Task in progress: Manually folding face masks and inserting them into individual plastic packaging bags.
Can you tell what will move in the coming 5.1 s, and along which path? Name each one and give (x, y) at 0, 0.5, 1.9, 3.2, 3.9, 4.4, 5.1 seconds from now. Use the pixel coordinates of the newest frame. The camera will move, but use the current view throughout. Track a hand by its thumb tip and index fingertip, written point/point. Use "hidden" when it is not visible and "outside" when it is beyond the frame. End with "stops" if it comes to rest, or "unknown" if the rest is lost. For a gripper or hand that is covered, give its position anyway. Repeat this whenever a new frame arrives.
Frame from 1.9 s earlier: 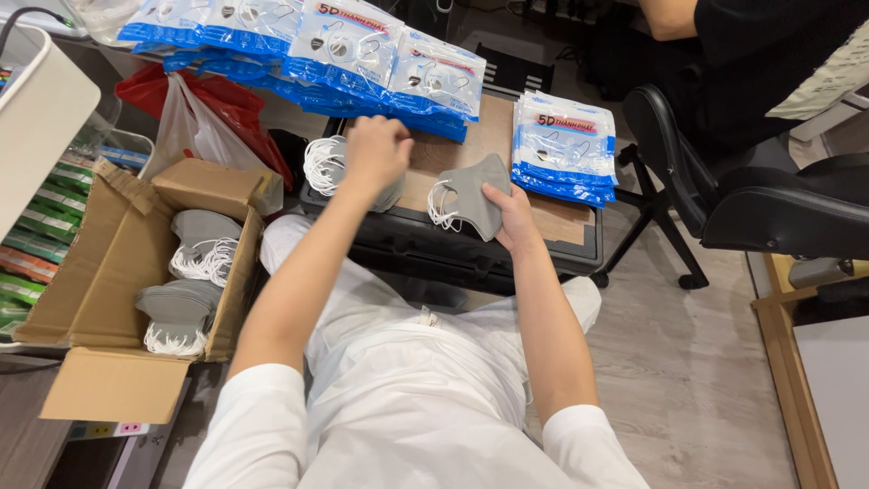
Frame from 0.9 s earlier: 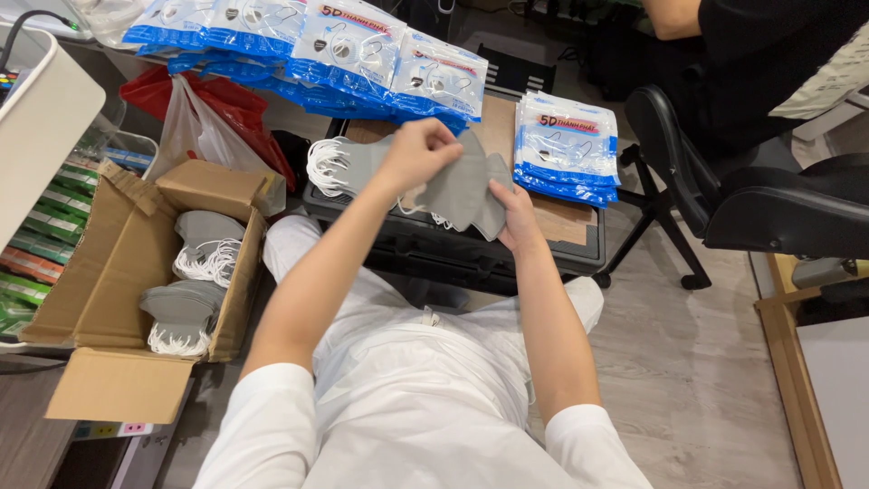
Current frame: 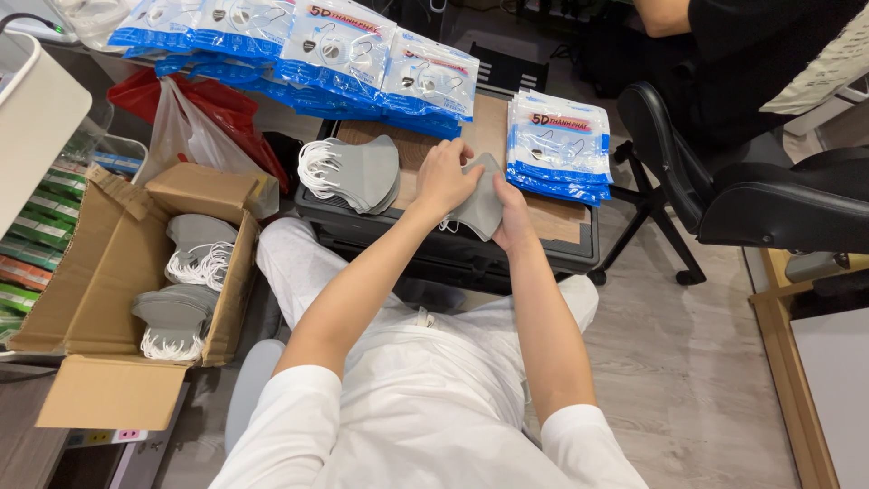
gray face mask: (363, 171) (363, 171) (477, 197) hidden hidden hidden hidden
gray face mask: hidden hidden (360, 173) (360, 173) (372, 170) (422, 168) (481, 194)
left hand: (480, 169)/(470, 160) (443, 146)/(443, 146) (476, 168)/(471, 164) (448, 152)/(443, 155) (368, 155)/(358, 148) (419, 141)/(414, 133) (474, 171)/(465, 166)
right hand: (494, 171)/(475, 171) (476, 185)/(478, 179) (484, 179)/(477, 173) (474, 189)/(475, 179) (475, 188)/(477, 178) (494, 169)/(479, 171) (506, 168)/(478, 164)

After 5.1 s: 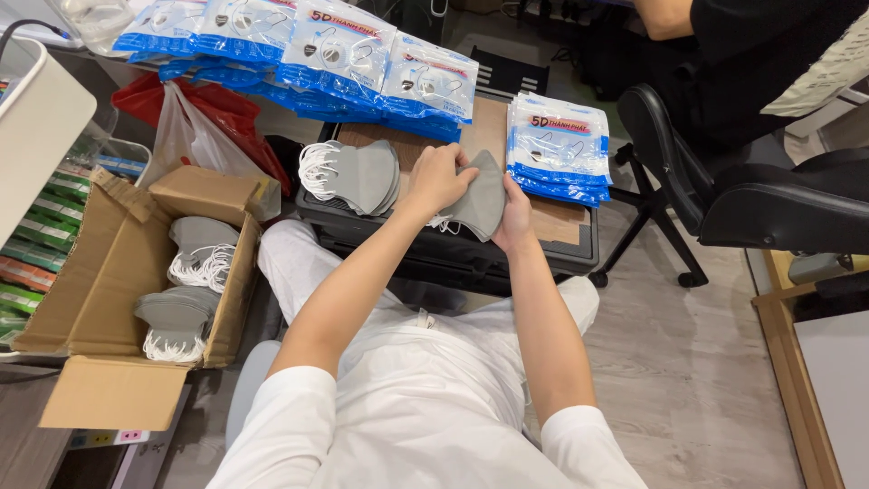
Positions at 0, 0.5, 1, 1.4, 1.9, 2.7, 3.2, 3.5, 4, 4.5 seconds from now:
gray face mask: (361, 175) (361, 175) (361, 175) (361, 175) (361, 175) (367, 173) (365, 167) (429, 177) (477, 194) (486, 194)
left hand: (473, 173)/(464, 168) (476, 177)/(466, 168) (478, 178)/(465, 171) (396, 143)/(393, 145) (371, 167)/(361, 148) (373, 170)/(362, 143) (371, 151)/(363, 133) (441, 156)/(433, 147) (483, 173)/(472, 167) (484, 178)/(472, 163)
right hand: (504, 170)/(477, 166) (502, 171)/(477, 167) (477, 188)/(476, 182) (477, 189)/(477, 182) (476, 187)/(477, 180) (476, 187)/(477, 180) (476, 186)/(476, 179) (477, 182)/(476, 177) (508, 169)/(479, 166) (510, 167)/(478, 162)

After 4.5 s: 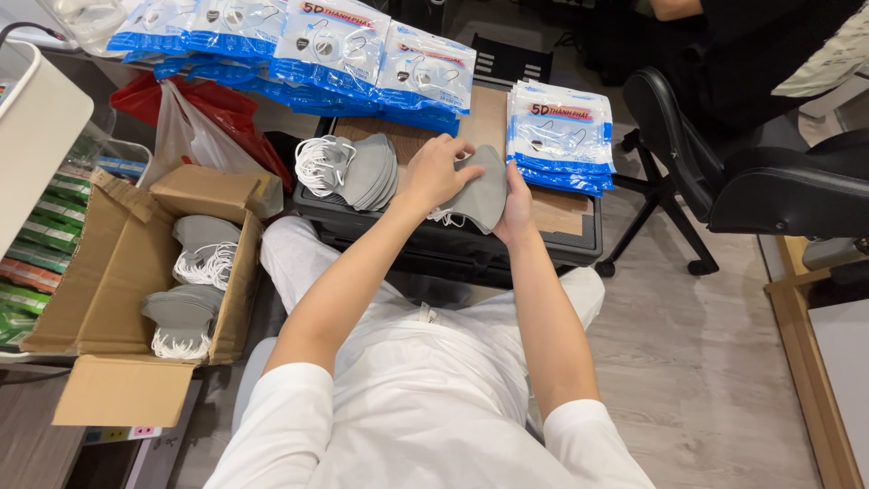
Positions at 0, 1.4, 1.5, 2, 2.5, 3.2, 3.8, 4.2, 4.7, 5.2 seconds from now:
stack of gray face masks: (481, 194) (468, 201) (467, 200) hidden hidden (485, 175) (492, 177) (495, 175) (489, 180) (514, 184)
blue and white plastic mask bag: (561, 128) (566, 129) (560, 127) (467, 169) (440, 168) (427, 181) (437, 187) (438, 189) (428, 190) (401, 176)
left hand: (483, 170)/(471, 155) (537, 123)/(550, 119) (519, 117)/(530, 128) (458, 153)/(463, 144) (492, 175)/(489, 139) (467, 184)/(473, 176) (459, 194)/(470, 155) (466, 192)/(472, 170) (463, 191)/(469, 191) (437, 187)/(431, 169)
right hand: (509, 158)/(477, 154) (466, 177)/(467, 161) (465, 174)/(469, 158) (464, 177)/(467, 165) (473, 166)/(474, 160) (459, 176)/(466, 162) (465, 182)/(473, 167) (464, 180)/(474, 167) (465, 178)/(473, 168) (518, 182)/(517, 162)

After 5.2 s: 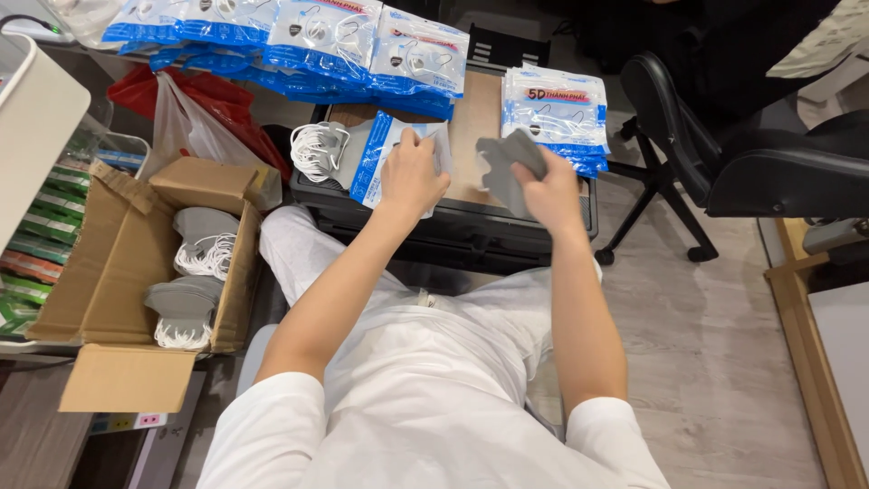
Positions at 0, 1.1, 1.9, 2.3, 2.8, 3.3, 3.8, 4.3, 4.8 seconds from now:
stack of gray face masks: (512, 170) (496, 202) hidden hidden hidden hidden hidden hidden hidden
blue and white plastic mask bag: (401, 166) (454, 137) (461, 161) (483, 154) (473, 160) (460, 165) (479, 165) (450, 206) (456, 215)
left hand: (435, 175)/(430, 158) (466, 197)/(500, 135) (483, 203)/(500, 176) (477, 207)/(483, 173) (477, 197)/(487, 178) (478, 201)/(489, 177) (470, 185)/(479, 166) (437, 167)/(434, 171) (459, 199)/(449, 204)
right hand: (516, 168)/(514, 148) (470, 179)/(490, 159) (490, 179)/(491, 180) (485, 178)/(480, 181) (473, 180)/(463, 185) (477, 175)/(461, 183) (502, 169)/(480, 170) (505, 182)/(509, 178) (469, 209)/(468, 194)

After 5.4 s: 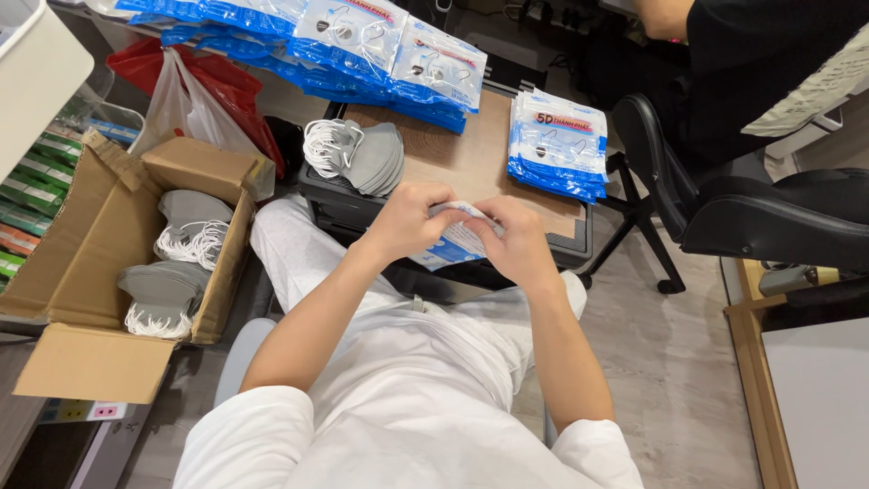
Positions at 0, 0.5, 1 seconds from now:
left hand: (465, 207)/(452, 217) (451, 200)/(450, 202) (438, 196)/(430, 199)
right hand: (463, 218)/(470, 216) (465, 229)/(477, 221) (481, 232)/(491, 230)

